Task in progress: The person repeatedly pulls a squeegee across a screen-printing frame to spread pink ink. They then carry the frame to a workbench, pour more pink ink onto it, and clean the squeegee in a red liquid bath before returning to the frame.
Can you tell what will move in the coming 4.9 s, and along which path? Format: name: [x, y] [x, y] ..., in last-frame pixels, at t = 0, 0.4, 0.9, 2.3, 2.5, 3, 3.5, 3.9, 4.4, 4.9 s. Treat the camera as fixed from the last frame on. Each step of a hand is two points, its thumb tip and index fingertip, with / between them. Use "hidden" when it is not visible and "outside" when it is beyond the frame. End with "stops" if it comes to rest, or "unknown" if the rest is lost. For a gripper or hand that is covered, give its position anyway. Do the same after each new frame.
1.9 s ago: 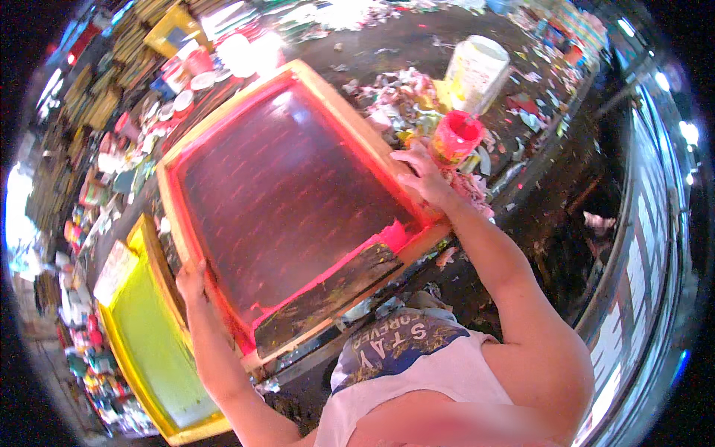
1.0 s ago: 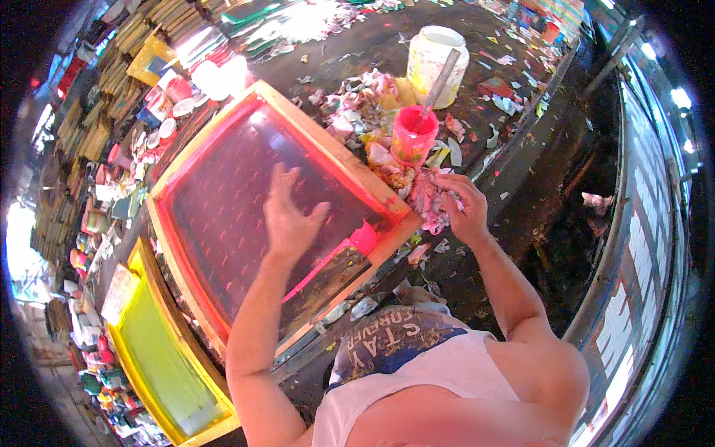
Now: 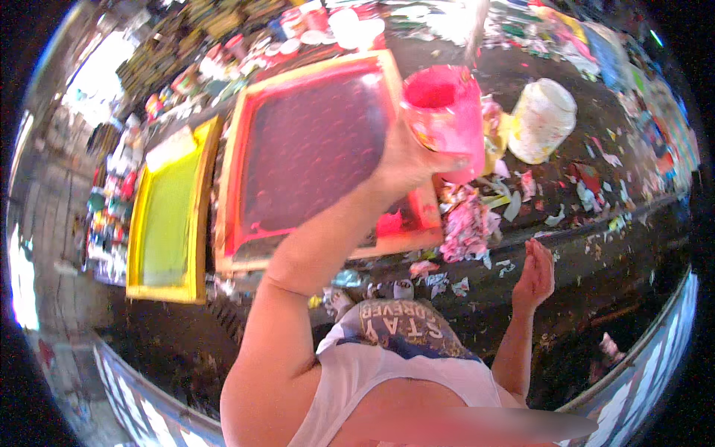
pink ink jar with stirring stick: [445, 121] [184, 224] [185, 280] [200, 296] [191, 306] [182, 313] [212, 236] [261, 181] [235, 170] [221, 170]
dark squeegee with pink-inked blade: [266, 246] [266, 246] [259, 244] [254, 233] [258, 233] [276, 225] [234, 117] [230, 33] [179, 48] [164, 119]
left hand: [463, 164]/[442, 103] [215, 245]/[184, 200] [215, 288]/[186, 267] [234, 310]/[200, 286] [225, 317]/[188, 295] [195, 325]/[181, 306] [246, 245]/[216, 222] [296, 195]/[262, 168] [274, 180]/[233, 160] [266, 180]/[225, 157]
right hand: [529, 255]/[530, 245] [356, 262]/[345, 248] [320, 237]/[305, 226] [292, 221]/[276, 208] [294, 220]/[280, 207] [294, 209]/[287, 201] [261, 103]/[254, 95] outside [206, 64]/[214, 29] [228, 122]/[225, 90]

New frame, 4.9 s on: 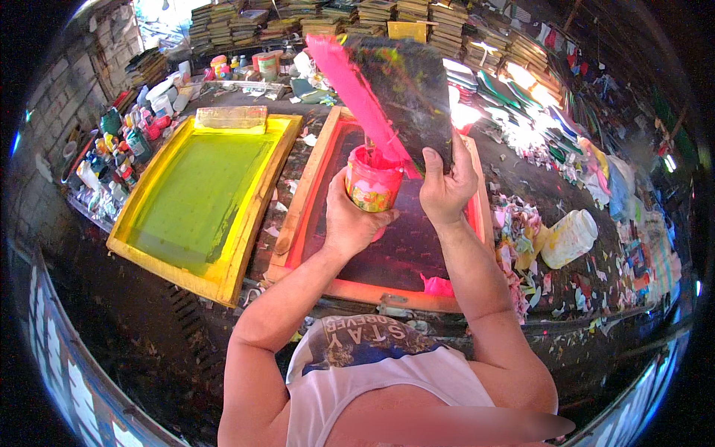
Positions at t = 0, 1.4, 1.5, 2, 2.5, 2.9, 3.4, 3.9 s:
pink ink jar with stirring stick: [373, 182] [262, 238] [255, 245] [264, 260] [275, 263] [262, 263] [305, 238] [375, 205]
dark squeegee with pink-inked blade: [389, 98] [479, 216] [476, 220] [427, 247] [408, 277] [409, 270] [409, 164] [493, 71]
left hand: [395, 212]/[355, 168] [292, 258]/[245, 217] [287, 263]/[239, 224] [293, 276]/[249, 242] [306, 279]/[257, 245] [295, 282]/[244, 249] [334, 260]/[295, 221] [396, 231]/[360, 187]
right hand: [426, 148]/[445, 122] [482, 218]/[489, 211] [482, 224]/[488, 217] [436, 245]/[433, 230] [417, 271]/[406, 255] [412, 261]/[403, 250] [438, 165]/[426, 144] [506, 102]/[523, 70]

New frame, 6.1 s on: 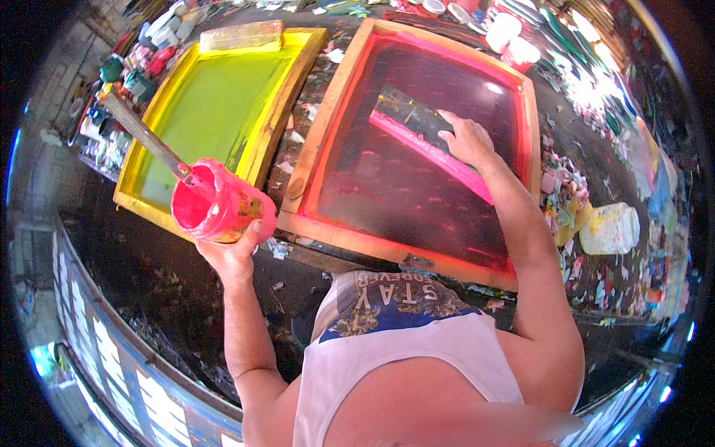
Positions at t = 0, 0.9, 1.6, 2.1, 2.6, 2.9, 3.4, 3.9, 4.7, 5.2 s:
pink ink jar with stirring stick: [221, 205] [216, 242] [364, 206] [583, 241] [580, 244] [589, 252] stops
dark squeegee with pink-inked blade: [433, 140] [401, 188] [642, 258] [658, 285] [662, 263] [668, 232] [671, 224] [674, 222] [661, 247] [664, 236]
left hand: [260, 220]/[209, 192] [225, 263]/[196, 224] [366, 230]/[340, 171] [574, 263]/[584, 226] [571, 256]/[581, 207] [664, 194]/[669, 194] unknown
right hand: [438, 134]/[437, 111] [416, 183]/[407, 155] unknown

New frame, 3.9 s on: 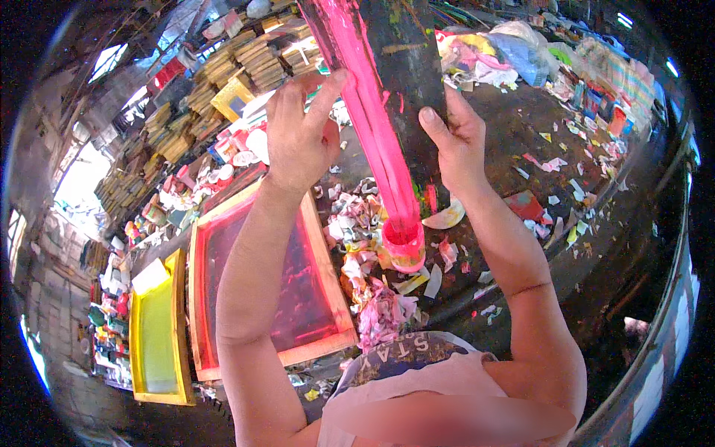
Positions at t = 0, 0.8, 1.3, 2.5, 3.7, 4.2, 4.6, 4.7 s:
dark squeegee with pink-inked blade: [389, 95] [426, 136] [421, 119] [380, 104] [422, 129] [386, 125] [386, 128] [403, 134]
left hand: [321, 120]/[345, 70] [376, 243]/[399, 222] [357, 219]/[368, 196] [341, 149]/[391, 133] [377, 253]/[390, 236] [312, 64]/[272, 16] [257, 101]/[280, 59] [318, 166]/[346, 101]
right hand: [421, 107]/[418, 79] [455, 96]/[448, 69] [446, 108]/[446, 85] [417, 126]/[419, 94] [444, 122]/[448, 96] [410, 137]/[422, 98] [413, 142]/[428, 104] [427, 133]/[441, 97]

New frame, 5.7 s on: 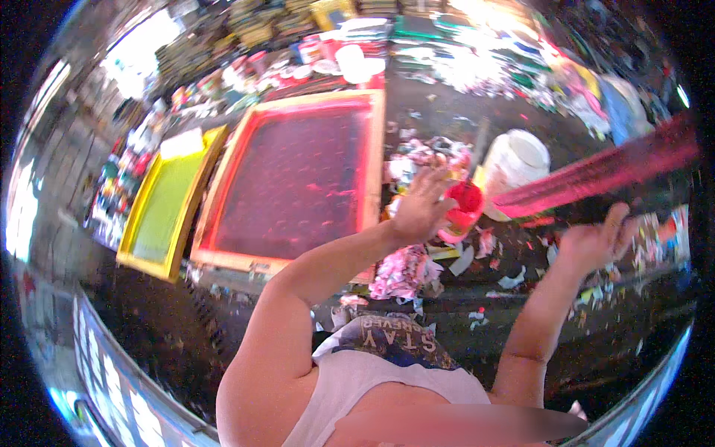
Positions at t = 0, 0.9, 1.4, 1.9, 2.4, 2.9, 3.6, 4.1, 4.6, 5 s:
dark squeegee with pink-inked blade: [609, 188] [258, 79] [118, 158] [96, 170] [78, 175] [81, 172] [77, 186] [87, 199] stops
dark brown sponge: hidden hidden hidden hidden hidden [78, 218] [103, 205] [96, 196] [92, 176] [87, 175]
left hand: [447, 218]/[455, 202] [179, 289]/[152, 266] [148, 328]/[125, 315] [106, 323]/[91, 317] [86, 310]/[71, 310] [84, 236]/[75, 227] [104, 209]/[106, 203] [97, 196]/[98, 195] [87, 171]/[90, 168] [85, 177]/[86, 172]
right hand: [616, 198]/[627, 193] [272, 50]/[316, 24] [102, 136]/[107, 122] [80, 154]/[83, 142] [67, 168]/[69, 156] [69, 168]/[70, 158] [72, 189]/[71, 178] [86, 196]/[85, 185] [87, 194]/[85, 183] [86, 190]/[84, 181]

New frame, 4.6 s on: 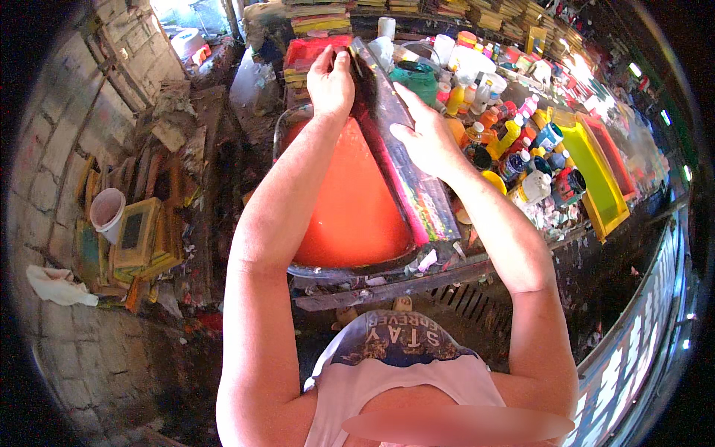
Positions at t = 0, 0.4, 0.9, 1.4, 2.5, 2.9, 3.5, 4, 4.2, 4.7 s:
dark squeegee with pink-inked blade: [402, 145] [386, 141] [377, 83] [404, 86] [399, 147] [405, 153] [382, 142] [384, 88] [406, 74] [414, 72]
dark brown sponge: [357, 78] [357, 61] [343, 111] [360, 184] [323, 116] [329, 110] [324, 99] [349, 126] [345, 173] [328, 144]
left hand: [342, 53]/[332, 51] [358, 64]/[353, 50] [366, 146]/[371, 115] [349, 198]/[361, 175] [312, 89]/[315, 90] [315, 82]/[320, 80] [312, 71]/[321, 70] [343, 89]/[352, 102] [340, 121]/[348, 134] [305, 117]/[325, 108]
right hand: [395, 127]/[397, 85] [383, 114]/[396, 75] [391, 77]/[408, 53] [423, 70]/[453, 46] [402, 121]/[395, 87] [406, 129]/[401, 94] [388, 118]/[389, 83] [401, 79]/[428, 55] [428, 65]/[458, 47] [417, 80]/[467, 66]

